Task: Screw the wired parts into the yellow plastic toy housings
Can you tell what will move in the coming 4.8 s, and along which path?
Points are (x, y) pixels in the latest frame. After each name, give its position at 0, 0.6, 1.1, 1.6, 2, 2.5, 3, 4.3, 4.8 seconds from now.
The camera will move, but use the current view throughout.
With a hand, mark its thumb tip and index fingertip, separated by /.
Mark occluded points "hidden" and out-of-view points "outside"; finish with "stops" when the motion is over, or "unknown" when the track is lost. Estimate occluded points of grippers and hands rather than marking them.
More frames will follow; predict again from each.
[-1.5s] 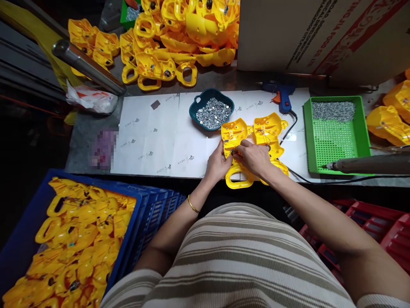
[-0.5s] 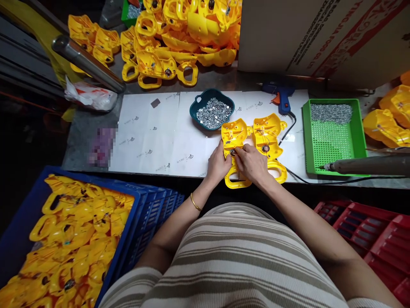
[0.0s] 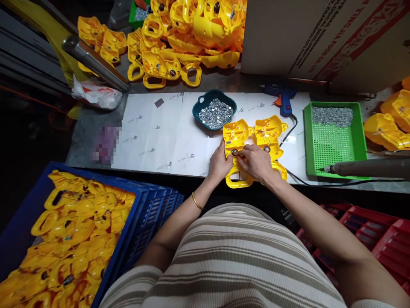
left hand: (228, 156)/(228, 139) (229, 156)/(229, 139) (229, 156)/(229, 140) (230, 156)/(227, 139) (229, 162)/(221, 144) (240, 171)/(238, 167) (236, 168)/(236, 168) (231, 176)/(229, 173) (231, 176)/(229, 175)
right hand: (238, 156)/(237, 156) (236, 157)/(234, 152) (236, 156)/(234, 154) (254, 161)/(255, 158) (251, 165)/(251, 166) (238, 165)/(242, 169) (237, 169)/(236, 166) (239, 165)/(239, 165) (244, 176)/(239, 175)

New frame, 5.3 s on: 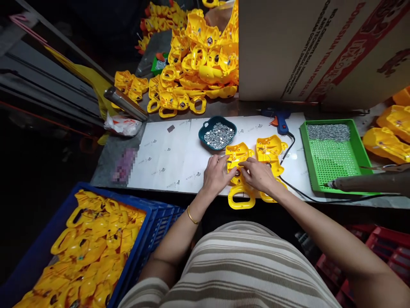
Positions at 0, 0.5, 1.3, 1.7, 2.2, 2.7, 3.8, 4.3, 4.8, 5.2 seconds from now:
left hand: (232, 169)/(228, 158) (232, 161)/(234, 159) (237, 162)/(235, 161) (237, 164)/(239, 165) (238, 158)/(238, 164) (236, 156)/(236, 160) (239, 160)/(240, 156) (240, 162)/(241, 158) stops
right hand: (243, 168)/(240, 166) (241, 165)/(238, 165) (240, 160)/(239, 161) (238, 160)/(236, 159) (240, 160)/(237, 155) (239, 158)/(239, 163) (244, 156)/(242, 159) (247, 160)/(243, 158) stops

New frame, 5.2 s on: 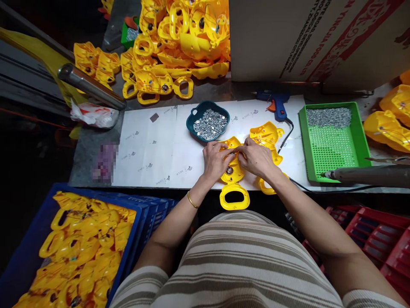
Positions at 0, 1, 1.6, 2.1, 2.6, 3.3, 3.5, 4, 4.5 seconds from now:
grey electric screwdriver: (372, 175) (372, 175) (390, 153) outside outside outside (318, 136) (285, 128) (329, 133)
right hand: (240, 153)/(234, 151) outside (358, 150)/(361, 145) (405, 114)/(397, 113) (391, 111)/(387, 114) (378, 134)/(364, 128) (272, 143)/(267, 134) (244, 138)/(245, 131) unknown

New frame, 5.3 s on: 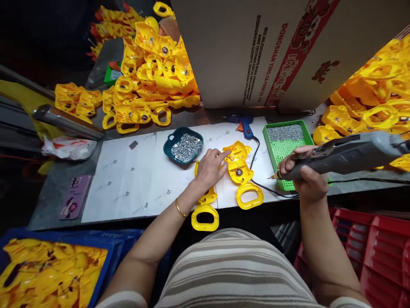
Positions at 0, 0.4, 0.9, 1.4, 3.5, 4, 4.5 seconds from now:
grey electric screwdriver: (346, 156) (335, 161) (337, 162) (409, 152) hidden hidden (285, 137)
left hand: (224, 162)/(228, 154) (232, 158)/(237, 156) (239, 154)/(241, 151) (242, 158)/(246, 153) (245, 160)/(245, 159) stops
right hand: (301, 169)/(297, 153) (293, 173)/(291, 156) (295, 175)/(291, 154) (336, 152)/(337, 142) unknown

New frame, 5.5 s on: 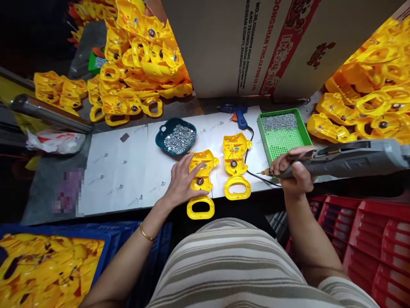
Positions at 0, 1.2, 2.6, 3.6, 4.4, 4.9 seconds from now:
yellow toy housing half with loop handle: (201, 182) (212, 172) stops
yellow toy housing half with loop handle: (236, 165) (236, 165) (236, 165) (238, 164) (238, 165) (245, 171)
grey electric screwdriver: (346, 160) (338, 173) (328, 181) hidden (276, 146) (296, 146)
left hand: (207, 189)/(204, 162) (183, 138)/(182, 136) (243, 189)/(247, 186) (238, 178)/(233, 161) (242, 182)/(235, 162) (208, 153)/(206, 146)
right hand: (293, 164)/(293, 155) (291, 184)/(286, 167) (283, 188)/(277, 173) unknown

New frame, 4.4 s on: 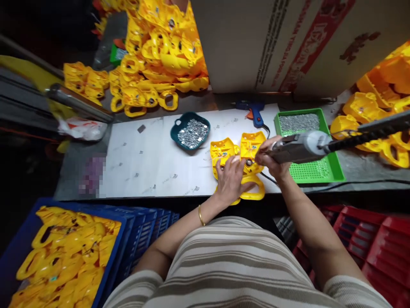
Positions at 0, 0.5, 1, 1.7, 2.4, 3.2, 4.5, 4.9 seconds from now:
yellow toy housing half with loop handle: (252, 163) (258, 170) stops
grey electric screwdriver: (298, 148) (326, 150) (369, 174) (372, 185) (359, 182) (317, 161) hidden (288, 157)
left hand: (254, 181)/(248, 161) (221, 149)/(220, 142) (194, 134)/(193, 134) (255, 186)/(255, 180) (256, 189)/(254, 178) (264, 218)/(271, 195) (262, 208)/(264, 201) (260, 208)/(261, 203)
right hand: (261, 158)/(264, 148) (291, 159)/(288, 146) (342, 180)/(327, 165) (329, 192)/(316, 175) (313, 187)/(304, 171) (273, 169)/(272, 156) unknown

